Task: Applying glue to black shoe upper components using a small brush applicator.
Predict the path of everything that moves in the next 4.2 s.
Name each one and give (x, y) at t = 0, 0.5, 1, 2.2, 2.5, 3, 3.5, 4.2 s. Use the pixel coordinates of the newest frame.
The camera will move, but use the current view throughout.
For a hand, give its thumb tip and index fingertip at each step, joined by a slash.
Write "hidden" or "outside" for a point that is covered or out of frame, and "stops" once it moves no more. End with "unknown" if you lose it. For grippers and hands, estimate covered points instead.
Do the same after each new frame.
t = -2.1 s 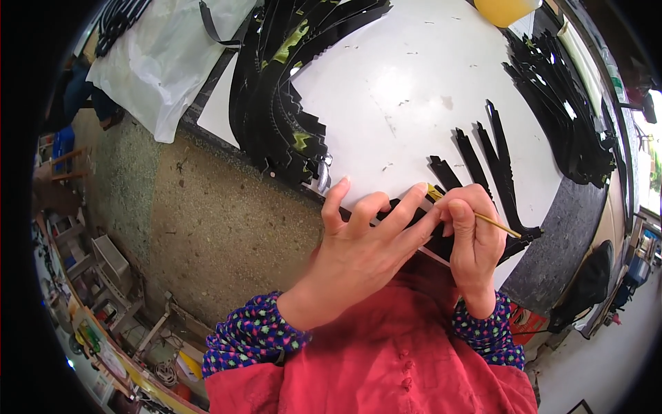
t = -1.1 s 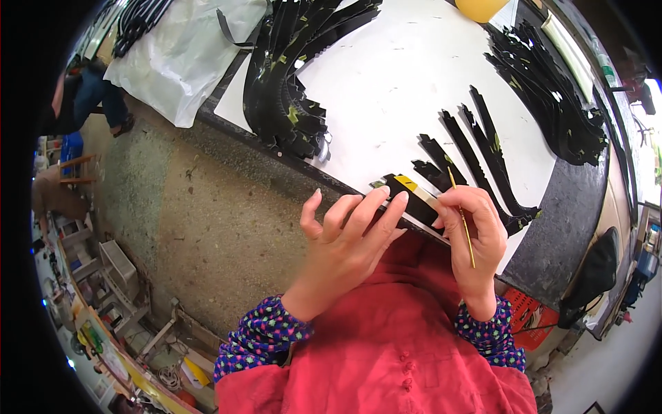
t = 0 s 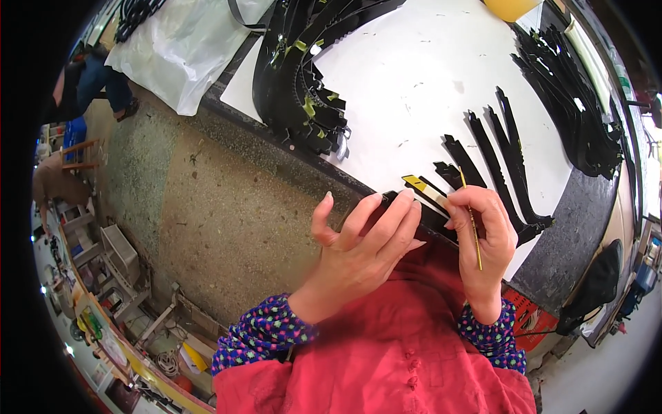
thin yellow brush applicator: (472, 218) (470, 219) (481, 228) (482, 212) (470, 198) (468, 199) (470, 199) (457, 216)
right hand: (452, 203)/(453, 197) (451, 204)/(452, 196) (460, 213)/(466, 206) (454, 201)/(445, 190) (450, 181)/(429, 187) (442, 185)/(431, 187) (447, 183)/(434, 187) (441, 201)/(446, 193)

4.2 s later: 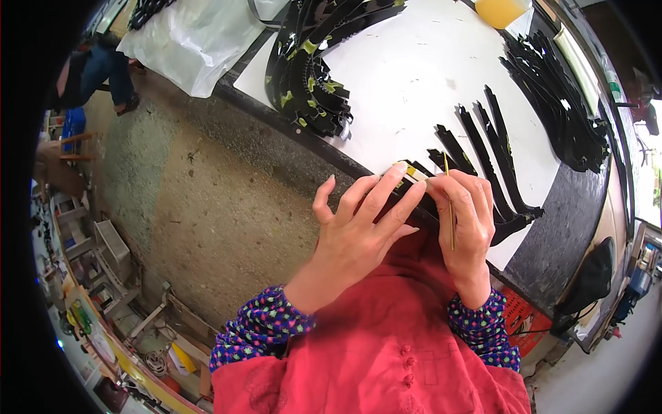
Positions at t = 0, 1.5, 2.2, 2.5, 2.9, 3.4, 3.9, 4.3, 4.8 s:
thin yellow brush applicator: (450, 202) (450, 210) (455, 221) (453, 223) (462, 199) (448, 183) (448, 189) (435, 207) (409, 192)
yellow-tipped flat template strip: (425, 180) (416, 186) (414, 185) (415, 184) (413, 183) (417, 184) (420, 186) (408, 181) (415, 186)
left hand: (405, 229)/(417, 187) (398, 226)/(401, 197) (389, 218)/(405, 195) (378, 212)/(408, 190) (374, 213)/(408, 192) (374, 212)/(409, 196) (373, 213)/(412, 196) (377, 209)/(399, 185) (360, 194)/(378, 163)
right hand: (434, 190)/(439, 179) (431, 196)/(434, 188) (441, 207)/(442, 197) (440, 206)/(441, 197) (438, 186)/(430, 181) (420, 172)/(413, 175) (421, 174)/(415, 177) (420, 191)/(424, 178) (406, 189)/(411, 171)

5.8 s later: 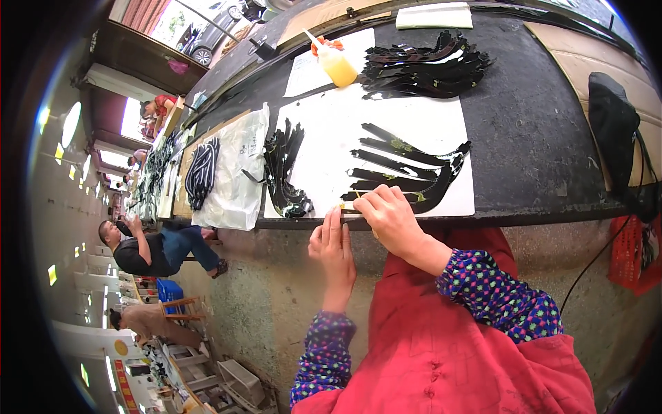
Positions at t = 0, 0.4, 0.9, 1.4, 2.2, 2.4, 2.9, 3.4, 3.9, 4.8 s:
thin yellow brush applicator: (367, 214) (418, 193) (485, 166) (462, 171) (476, 157) (480, 153) (489, 144) (491, 155) (486, 158) (373, 193)
yellow-tipped flat template strip: (356, 207) (352, 208) (470, 153) (511, 156) stops
small bunch of curved black shoe upper pieces: (410, 171) (410, 171) (410, 171) (410, 173) (407, 175) (408, 180) (409, 166) (409, 171) (389, 60) hidden
left hand: (345, 229)/(337, 210) (344, 230)/(334, 211) (371, 214)/(362, 196) (420, 208)/(410, 183) (421, 212)/(415, 203) (407, 224)/(404, 214) (420, 187)/(430, 160) (430, 195)/(432, 178) (397, 79)/(396, 60) (293, 182)/(274, 178)
right hand: (365, 215)/(359, 207) (366, 208)/(355, 201) (478, 156)/(478, 148) (448, 162)/(448, 154) (429, 176)/(437, 158) (429, 175)/(437, 155) (474, 135)/(476, 133) (479, 146)/(481, 142) (475, 151)/(476, 145) (357, 189)/(352, 183)

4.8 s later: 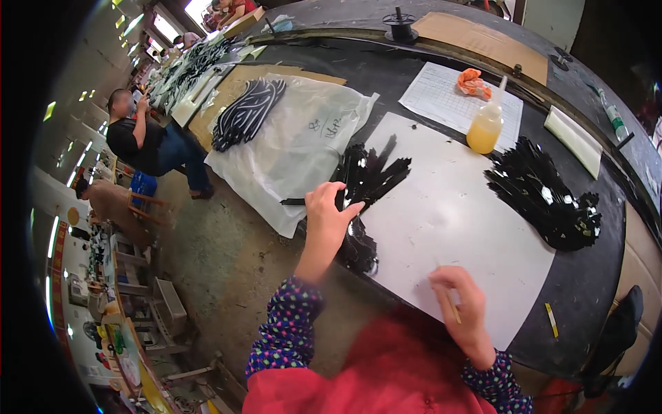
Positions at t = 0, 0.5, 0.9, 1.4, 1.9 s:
thin yellow brush applicator: (451, 300) (385, 238) (405, 264) (408, 266) (367, 248)
narrow black strap: (300, 202) (320, 196) (338, 207) (356, 182) (349, 186)
left hand: (359, 205)/(339, 186) (376, 221)/(358, 206) (362, 219)/(353, 223) (369, 207)/(356, 209) (361, 205)/(347, 211)
right hand: (436, 283)/(438, 276) (370, 241)/(378, 220) (393, 260)/(396, 242) (397, 263)/(398, 250) (358, 271)/(362, 253)

